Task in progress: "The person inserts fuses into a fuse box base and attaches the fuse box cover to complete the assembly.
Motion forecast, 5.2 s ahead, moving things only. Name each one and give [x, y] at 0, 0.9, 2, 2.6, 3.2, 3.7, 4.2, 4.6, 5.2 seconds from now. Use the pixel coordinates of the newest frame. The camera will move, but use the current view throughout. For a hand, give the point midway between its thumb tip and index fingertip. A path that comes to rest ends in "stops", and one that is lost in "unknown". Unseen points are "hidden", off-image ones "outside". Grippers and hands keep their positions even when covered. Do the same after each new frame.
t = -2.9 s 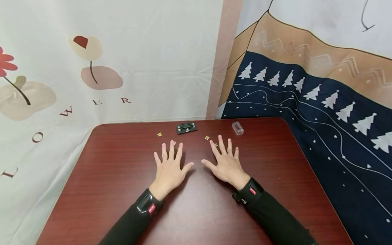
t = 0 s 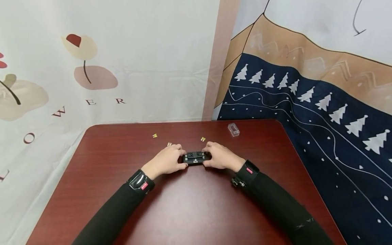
small yellow blade fuse: hidden hidden [211, 146] [210, 146] hidden hidden hidden [208, 141] [201, 145]
right hand: [204, 158] [201, 157] [212, 145] [211, 145] [211, 147] [212, 147] [212, 145] [208, 143] [202, 146]

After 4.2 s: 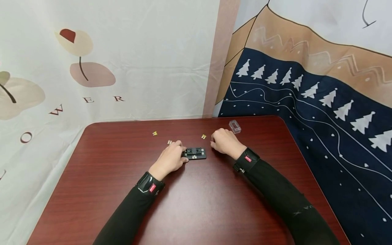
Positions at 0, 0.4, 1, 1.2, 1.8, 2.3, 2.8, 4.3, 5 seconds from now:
small yellow blade fuse: hidden [208, 139] [202, 143] [200, 144] [198, 147] hidden hidden hidden [198, 148]
right hand: [213, 143] [209, 141] [203, 144] [201, 146] [199, 147] [199, 148] [199, 149] [199, 149] [207, 141]

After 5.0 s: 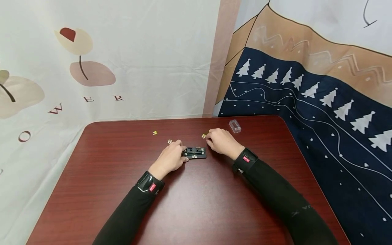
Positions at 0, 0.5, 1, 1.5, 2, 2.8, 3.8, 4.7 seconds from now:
right hand: [207, 141] [207, 133] [205, 134] [205, 135] [205, 135] [204, 135] [205, 136] [201, 142]

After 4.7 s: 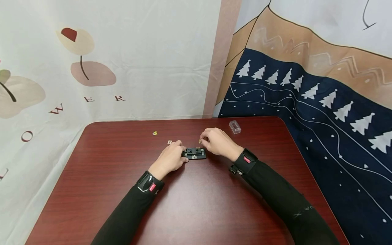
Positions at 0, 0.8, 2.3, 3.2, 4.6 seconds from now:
small yellow blade fuse: [200, 142] [199, 147] [198, 151] stops
right hand: [201, 143] [200, 147] [198, 153] stops

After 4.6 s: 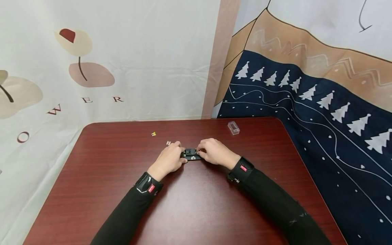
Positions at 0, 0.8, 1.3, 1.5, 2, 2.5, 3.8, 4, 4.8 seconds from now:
left hand: [187, 156] [187, 156] [187, 156] [187, 156] [187, 156] [180, 151] [154, 133] stops

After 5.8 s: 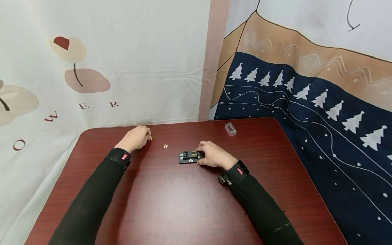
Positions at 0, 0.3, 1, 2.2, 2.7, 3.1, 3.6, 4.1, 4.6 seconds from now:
small yellow blade fuse: [151, 138] [151, 138] [169, 140] [186, 149] [186, 151] [185, 151] [186, 152] hidden hidden
left hand: [149, 137] [150, 138] [167, 140] [185, 150] stops

